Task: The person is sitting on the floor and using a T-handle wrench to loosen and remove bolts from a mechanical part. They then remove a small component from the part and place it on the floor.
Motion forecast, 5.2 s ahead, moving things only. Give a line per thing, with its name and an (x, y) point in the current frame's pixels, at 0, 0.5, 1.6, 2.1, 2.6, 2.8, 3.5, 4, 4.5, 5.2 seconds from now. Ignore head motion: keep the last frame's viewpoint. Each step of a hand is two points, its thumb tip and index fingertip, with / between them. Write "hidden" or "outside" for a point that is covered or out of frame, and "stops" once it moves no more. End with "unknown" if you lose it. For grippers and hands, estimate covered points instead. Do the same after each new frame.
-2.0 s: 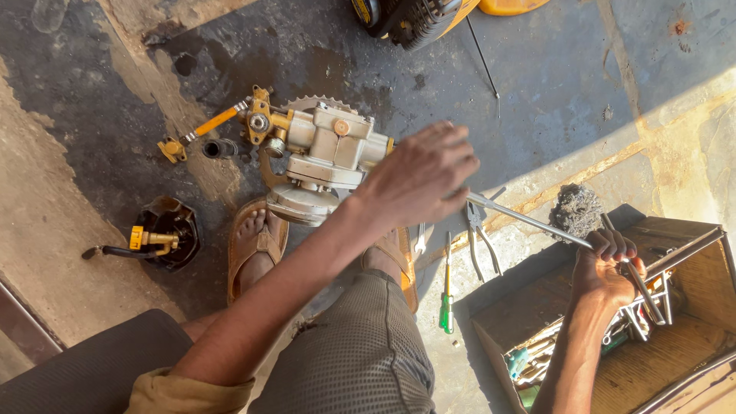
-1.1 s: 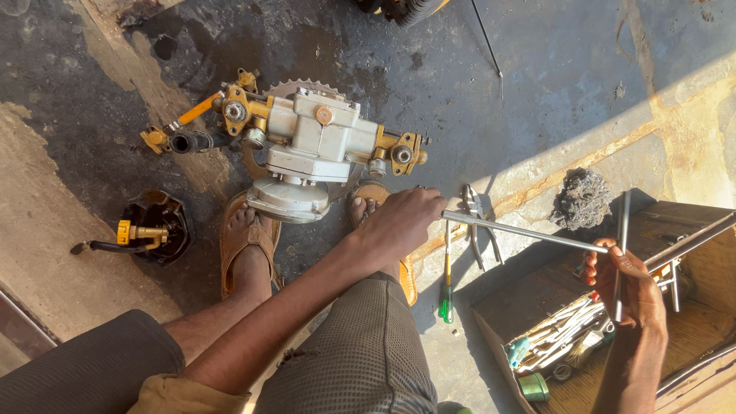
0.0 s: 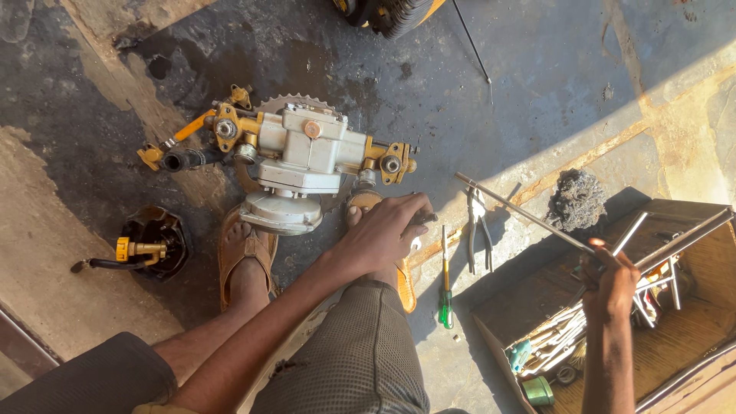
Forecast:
steel T-handle wrench: (541, 223) (495, 202) (485, 189) stops
dark steel bolt: (429, 217) (434, 211) (343, 73) (340, 74) (341, 75) (342, 74) (321, 47) hidden hidden hidden
dark steel bolt: (414, 149) (414, 149) (425, 148) (423, 153) (424, 151) (430, 154) (445, 120) (398, 39) hidden hidden
left hand: (424, 232)/(428, 213) (440, 229)/(447, 217) (354, 72)/(353, 71) (350, 74)/(349, 75) (349, 77)/(347, 76) (349, 76)/(347, 76) (360, 43)/(362, 35) outside/(389, 7) (64, 219)/(92, 191) (158, 240)/(148, 220)
right hand: (601, 247)/(594, 239) (533, 230)/(543, 230) (427, 141)/(425, 156) (422, 164)/(428, 156) (429, 145)/(426, 162) (436, 161)/(440, 162) (475, 148)/(471, 132) (412, 22)/outside (453, 141)/(459, 145) (495, 220)/(496, 210)

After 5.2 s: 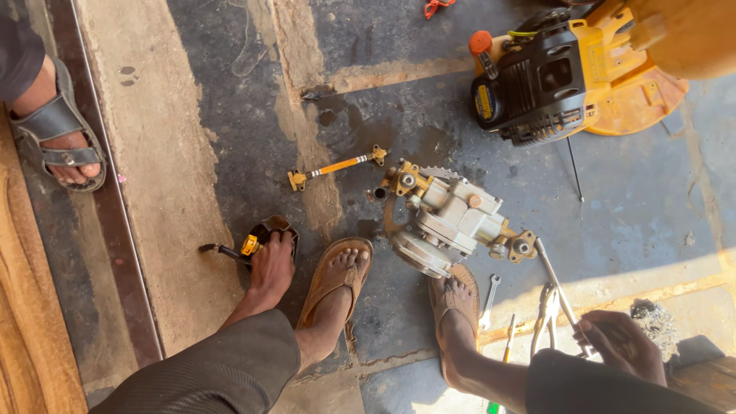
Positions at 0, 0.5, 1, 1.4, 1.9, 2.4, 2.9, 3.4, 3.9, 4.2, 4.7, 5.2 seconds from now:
steel T-handle wrench: (562, 297) (562, 297) (562, 297) (562, 297) (562, 297) (578, 301) (568, 366) (513, 352) (517, 349) (517, 351) (527, 349) (540, 346)
left hand: (288, 253)/(287, 235) (375, 225)/(403, 146) (367, 274)/(384, 208) (429, 292)/(440, 268) (449, 231)/(449, 190) (505, 232)/(495, 169) (510, 233)/(496, 168) (507, 236)/(493, 168) (507, 236)/(492, 167) (507, 237)/(492, 167) (505, 235)/(492, 169) (503, 231)/(491, 161)
right hand: (587, 329)/(588, 321) (518, 278)/(541, 231) (521, 195)/(522, 168) (455, 141)/(431, 126) (652, 287)/(646, 274) (598, 341)/(606, 328) outside/(589, 406) (559, 391)/(549, 389) (553, 376)/(543, 378) (552, 377)/(542, 380) (569, 385)/(560, 392) (595, 394)/outside

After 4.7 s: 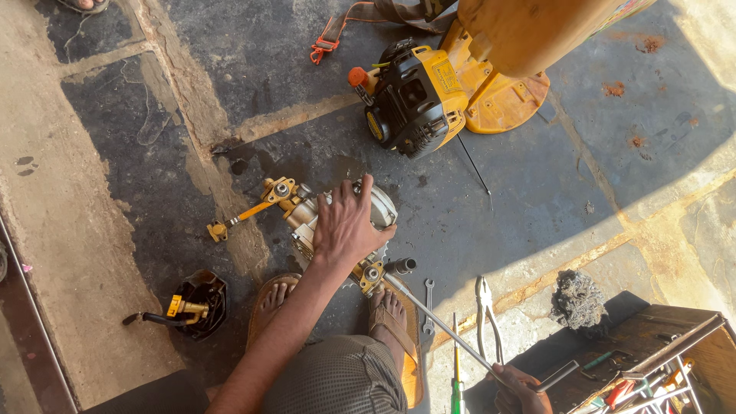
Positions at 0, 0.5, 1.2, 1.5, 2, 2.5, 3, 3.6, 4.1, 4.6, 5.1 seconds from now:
steel T-handle wrench: (457, 338) (459, 329) (459, 350) (456, 331) (463, 317) (481, 296) (493, 289) (479, 286) stops
left hand: (391, 233)/(364, 176) (390, 230)/(363, 170) (389, 232)/(364, 168) (389, 229)/(363, 168) (388, 228)/(360, 169) (384, 216)/(347, 172) stops
right hand: (497, 361)/(492, 372) (515, 363)/(531, 386) (492, 397)/(487, 372) (506, 378)/(513, 353) (531, 350)/(527, 345) (563, 303)/(563, 322) (588, 303)/(565, 289) (576, 295)/(578, 310) (566, 276)/(552, 290) (555, 296)/(551, 296) (553, 308)/(554, 282)

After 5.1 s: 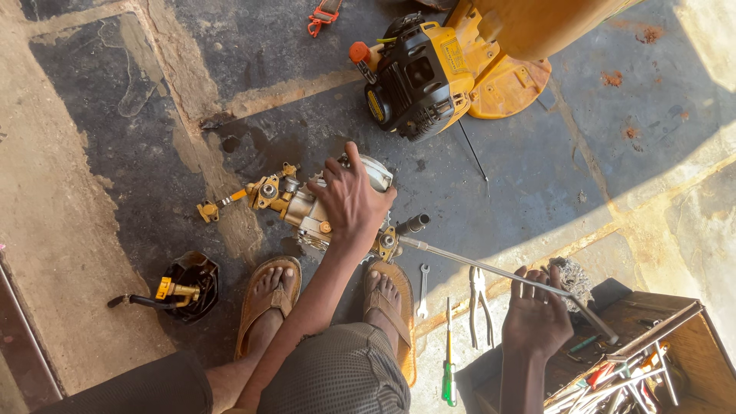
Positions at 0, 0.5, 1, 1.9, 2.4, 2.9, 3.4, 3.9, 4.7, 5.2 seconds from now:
steel T-handle wrench: (488, 267) (484, 271) (485, 272) (486, 276) (484, 276) (490, 279) (485, 282) stops
right hand: (554, 294)/(554, 269) (545, 280)/(545, 278) (579, 316)/(545, 282) (579, 311)/(545, 282) (531, 291)/(534, 288) (579, 323)/(537, 277) (533, 295)/(535, 285) (556, 311)/(548, 290) (565, 299)/(533, 285) (539, 290)/(534, 289)

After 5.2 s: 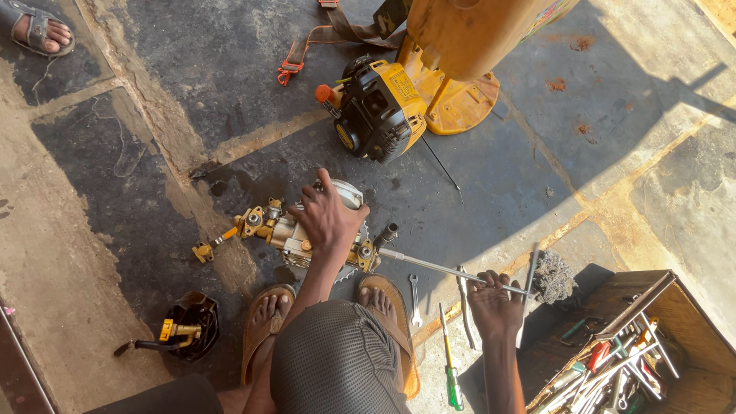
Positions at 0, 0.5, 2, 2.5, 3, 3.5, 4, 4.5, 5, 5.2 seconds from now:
steel T-handle wrench: (457, 273) (460, 277) (482, 292) stops
right hand: (514, 278)/(507, 277) (544, 303)/(516, 289) (378, 250)/(377, 254) (382, 251)/(380, 260) (382, 254)/(382, 255) (389, 249)/(386, 259) (381, 253)/(383, 253) (383, 249)/(382, 254) (382, 255)/(389, 254) (387, 252)/(384, 256)

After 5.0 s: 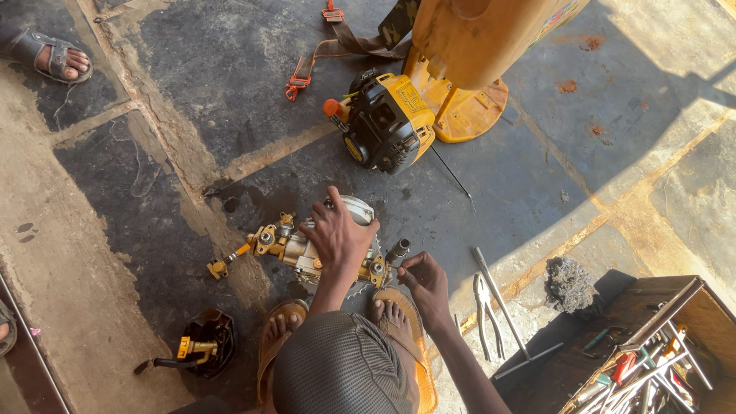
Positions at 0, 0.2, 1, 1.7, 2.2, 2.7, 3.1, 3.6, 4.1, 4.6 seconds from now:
steel T-handle wrench: (503, 306) (503, 306) (503, 306) (503, 306) (503, 306) (503, 306) (503, 306) (503, 306) (506, 312) (519, 309)
dark steel bolt: (394, 267) (394, 266) (392, 267) (400, 267) (414, 310) (427, 322) hidden hidden hidden hidden
left hand: (375, 227)/(328, 189) (375, 227)/(328, 189) (374, 228)/(327, 190) (375, 228)/(328, 189) (374, 226)/(328, 188) (377, 220)/(331, 187) (340, 202)/(361, 206) (216, 332)/(209, 316) (222, 340)/(214, 324) (223, 233)/(221, 234)
right hand: (396, 270)/(404, 269) (401, 266)/(398, 271) (394, 268)/(393, 262) (405, 273)/(406, 268) (429, 296)/(414, 304) (416, 319)/(413, 303) (344, 242)/(346, 211) (461, 313)/(464, 294) (522, 347)/(533, 328) (545, 326)/(538, 325)

